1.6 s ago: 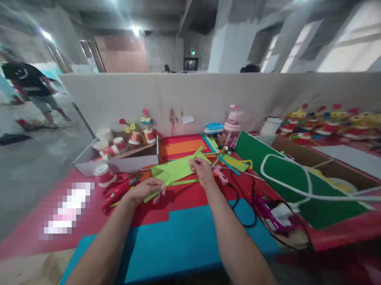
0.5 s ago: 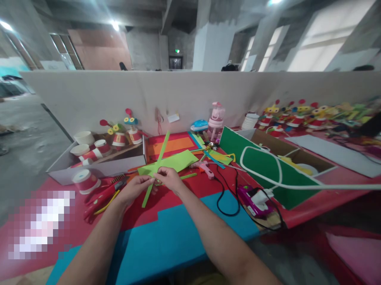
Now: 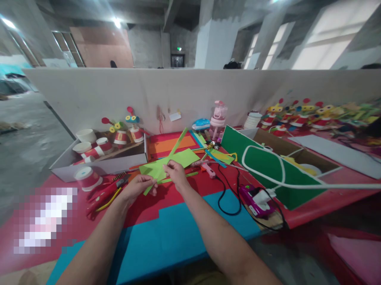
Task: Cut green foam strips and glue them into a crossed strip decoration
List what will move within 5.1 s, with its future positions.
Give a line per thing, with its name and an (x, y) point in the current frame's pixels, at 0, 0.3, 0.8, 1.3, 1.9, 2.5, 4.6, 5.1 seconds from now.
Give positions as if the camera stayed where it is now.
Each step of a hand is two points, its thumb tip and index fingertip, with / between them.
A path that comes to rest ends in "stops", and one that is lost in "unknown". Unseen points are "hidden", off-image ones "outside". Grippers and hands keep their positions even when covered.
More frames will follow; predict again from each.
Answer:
long lime green foam strip: (167, 162) (173, 158) (166, 162) (168, 169) (158, 165) (164, 164) (168, 162) (171, 157)
yellow-handled scissors: (114, 194) (114, 194) (114, 194) (114, 194) (114, 194) (114, 194) hidden (142, 165)
left hand: (158, 181)/(158, 187) (159, 183)/(158, 190) (158, 178)/(158, 186) (156, 187)/(155, 196) (151, 182)/(153, 189) (108, 194)/(104, 191) unknown
right hand: (163, 165)/(167, 170) (168, 162)/(172, 167) (161, 166)/(165, 171) (170, 159)/(172, 168) (185, 150)/(176, 156) (161, 168)/(164, 170) (163, 167)/(168, 169) (167, 159)/(169, 162)

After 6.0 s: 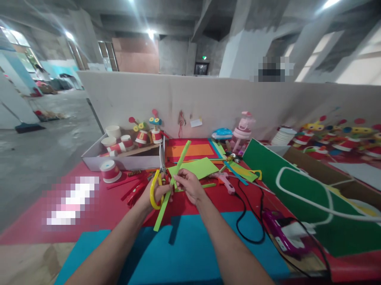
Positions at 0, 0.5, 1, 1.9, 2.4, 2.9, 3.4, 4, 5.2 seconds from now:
long lime green foam strip: (173, 182) (177, 185) (182, 180) (183, 179) (182, 179) (183, 179) (182, 179) (182, 181) (180, 183)
yellow-handled scissors: (160, 176) (167, 177) (172, 185) stops
left hand: (176, 184)/(170, 182) (171, 190)/(170, 188) (170, 193)/(168, 191) stops
right hand: (174, 176)/(178, 176) (186, 167)/(188, 169) (191, 164)/(193, 166) (190, 164)/(192, 165) (190, 164)/(192, 165) (191, 163)/(193, 164) (194, 162)/(195, 164) (193, 163)/(194, 164) (190, 165)/(191, 165)

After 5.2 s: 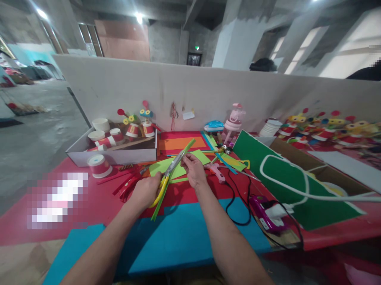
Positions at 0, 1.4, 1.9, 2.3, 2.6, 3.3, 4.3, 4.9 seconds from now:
long lime green foam strip: (173, 174) (170, 181) (165, 186) (165, 186) (166, 189) (165, 189) (166, 187) (165, 171)
yellow-handled scissors: (167, 177) (166, 177) (165, 176) (166, 176) (165, 175) (165, 175) (125, 175) (120, 180)
left hand: (160, 184)/(160, 181) (161, 183)/(160, 180) (159, 184)/(160, 180) (160, 185)/(161, 181) (160, 183)/(160, 179) (160, 184)/(161, 181) (120, 176)/(119, 172) (171, 170)/(169, 179)
right hand: (182, 156)/(184, 157) (185, 153)/(185, 155) (180, 157)/(180, 158) (180, 157)/(180, 158) (179, 158)/(179, 158) (178, 158)/(178, 159) (178, 158)/(181, 160) (173, 161)/(172, 167)

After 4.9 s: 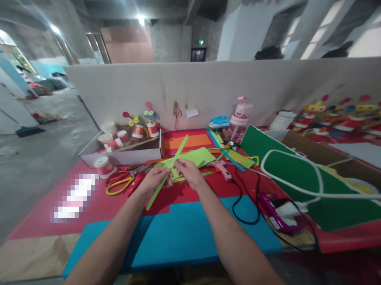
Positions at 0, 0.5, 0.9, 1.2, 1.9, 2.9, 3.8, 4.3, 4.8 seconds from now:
long lime green foam strip: (168, 170) (171, 179) (168, 177) (168, 172) (177, 162) (188, 151) (197, 135) (200, 131) (203, 131)
yellow-handled scissors: (127, 180) (127, 180) (127, 180) (127, 180) (127, 180) (127, 180) (151, 170) (165, 165) (167, 174)
left hand: (173, 169)/(173, 178) (177, 177)/(175, 186) (174, 175)/(174, 184) (172, 170)/(172, 178) (172, 171)/(172, 180) (172, 173)/(170, 179) unknown
right hand: (175, 160)/(175, 166) (188, 153)/(186, 158) (203, 148)/(199, 152) (169, 165)/(170, 174) (177, 159)/(176, 166) (176, 161)/(178, 169) (177, 160)/(179, 164) (185, 155)/(187, 158) (186, 153)/(188, 156)

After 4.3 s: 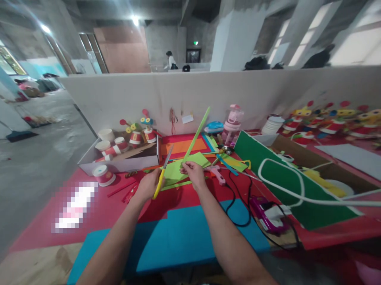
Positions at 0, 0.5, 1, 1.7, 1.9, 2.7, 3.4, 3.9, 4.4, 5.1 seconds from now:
yellow-handled scissors: (163, 172) (165, 181) stops
left hand: (163, 178)/(162, 175) (160, 188)/(158, 185) stops
right hand: (182, 162)/(184, 165) (182, 161)/(185, 163) (181, 163)/(182, 164) (180, 163)/(181, 163) (180, 163)/(181, 163) (189, 158)/(189, 159) (183, 161)/(185, 162) stops

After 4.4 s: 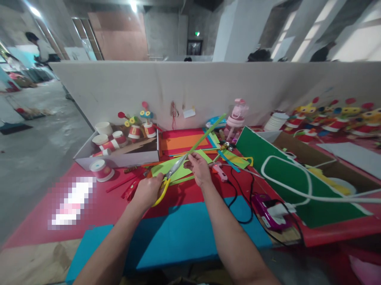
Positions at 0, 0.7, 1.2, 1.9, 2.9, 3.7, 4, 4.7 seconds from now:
long lime green foam strip: (202, 139) (202, 140) (202, 141) (203, 140) (202, 142) (203, 143) (203, 143) (200, 150)
yellow-handled scissors: (167, 177) (167, 177) (167, 177) (168, 176) (167, 176) (167, 176) (167, 177) (146, 173)
left hand: (163, 184)/(161, 181) (163, 184)/(161, 181) (162, 184)/(161, 180) (163, 184)/(161, 179) (162, 184)/(160, 180) (163, 183)/(160, 181) (162, 183)/(160, 181) (145, 176)/(139, 173)

